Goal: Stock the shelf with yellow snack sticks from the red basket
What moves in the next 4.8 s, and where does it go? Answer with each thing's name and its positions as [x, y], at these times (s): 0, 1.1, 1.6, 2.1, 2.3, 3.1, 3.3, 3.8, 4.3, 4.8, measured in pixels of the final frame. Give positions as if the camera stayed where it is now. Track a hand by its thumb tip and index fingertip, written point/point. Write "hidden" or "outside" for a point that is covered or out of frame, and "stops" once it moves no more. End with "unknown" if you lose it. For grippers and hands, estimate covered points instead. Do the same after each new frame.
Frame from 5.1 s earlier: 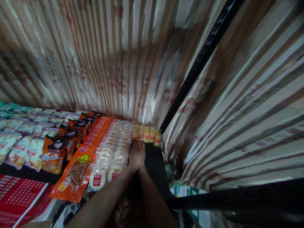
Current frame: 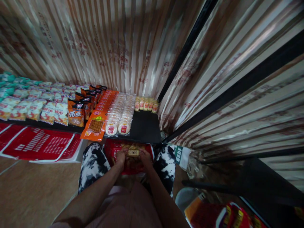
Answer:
yellow wrapped snack stick with red label: [133, 153] [138, 152] [138, 152] [138, 152] [138, 152] [141, 148] [141, 146] [141, 144] [143, 135] [144, 128]
left hand: [127, 153]/[128, 150] [134, 149]/[134, 147] [135, 147]/[134, 148] [136, 144]/[133, 148] [135, 144]/[133, 148] [136, 151]/[136, 144] [138, 151]/[137, 146] [141, 149]/[138, 146] unknown
right hand: [139, 151]/[138, 150] [142, 157]/[142, 156] [141, 159]/[139, 158] [141, 162]/[138, 160] [142, 162]/[138, 160] [149, 155]/[145, 153] [148, 152]/[145, 149] [144, 147]/[144, 144] [146, 139]/[146, 135] [146, 133]/[146, 129]

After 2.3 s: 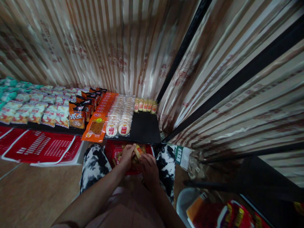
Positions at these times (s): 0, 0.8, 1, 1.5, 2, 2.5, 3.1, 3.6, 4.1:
yellow wrapped snack stick with red label: [139, 152] [141, 148] [141, 146] [141, 144] [143, 135] [143, 129] [144, 121] [145, 115] [144, 112]
left hand: [136, 144]/[133, 148] [136, 151]/[136, 144] [138, 151]/[137, 146] [141, 149]/[139, 146] unknown
right hand: [143, 162]/[139, 159] [149, 155]/[146, 152] [148, 152]/[145, 149] [144, 147]/[144, 145] [146, 140]/[145, 136] [146, 133]/[145, 129] [146, 127]/[146, 122] [145, 122]/[146, 117] [145, 117]/[146, 112]

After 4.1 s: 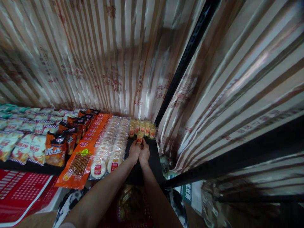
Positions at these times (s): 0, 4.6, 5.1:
right hand: [141, 146]/[142, 139] [136, 212]/[135, 214] unknown

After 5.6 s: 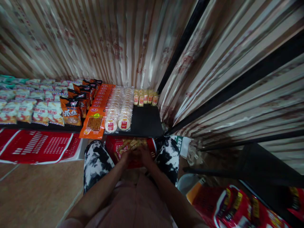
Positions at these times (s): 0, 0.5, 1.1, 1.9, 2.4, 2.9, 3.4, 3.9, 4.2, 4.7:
yellow wrapped snack stick with red label: [135, 147] [136, 148] [138, 146] [141, 141] [143, 140] [143, 141] [144, 141] [145, 140] [146, 137] [146, 136]
left hand: [134, 151]/[134, 151] [133, 151]/[131, 146] [134, 148]/[133, 142] [137, 144]/[135, 137] [140, 143]/[138, 138] [141, 146]/[143, 144] [141, 147]/[144, 147] [140, 147]/[142, 144] [143, 146]/[139, 140] [144, 140]/[138, 136]
right hand: [140, 154]/[137, 151] [142, 155]/[138, 150] [145, 153]/[142, 143] [147, 146]/[147, 135] [147, 141]/[147, 134] [146, 136]/[148, 134] [147, 137]/[149, 133] [148, 136]/[151, 134] [149, 135]/[155, 128] [149, 136]/[154, 129]

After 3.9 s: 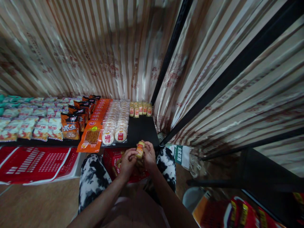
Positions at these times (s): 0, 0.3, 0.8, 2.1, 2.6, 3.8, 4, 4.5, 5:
yellow wrapped snack stick with red label: [140, 150] [141, 147] [141, 146] [141, 144] [142, 139] [145, 129] [145, 128] [146, 123] [145, 118]
left hand: [136, 158]/[138, 154] [138, 156]/[135, 151] [139, 150]/[134, 147] [138, 138]/[137, 137] [139, 135]/[139, 133] [141, 134]/[143, 130] [141, 131]/[144, 128] [143, 127]/[145, 123] [144, 123]/[144, 120]
right hand: [143, 146]/[146, 144] [143, 145]/[150, 138] [144, 147]/[149, 139] [143, 146]/[145, 144] [143, 142]/[143, 140] [146, 132]/[146, 131] [147, 130]/[147, 129] [146, 127]/[148, 123] [145, 124]/[147, 119]

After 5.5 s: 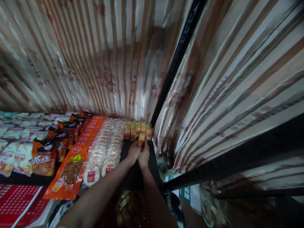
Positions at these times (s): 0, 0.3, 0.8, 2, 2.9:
left hand: [140, 146]/[142, 142] [139, 145]/[140, 141] [138, 144]/[140, 142] [137, 149]/[139, 146] [131, 174]/[135, 173]
right hand: [141, 147]/[145, 140] [140, 145]/[144, 137] [140, 144]/[141, 136] [140, 150]/[139, 142] [134, 174]/[131, 167]

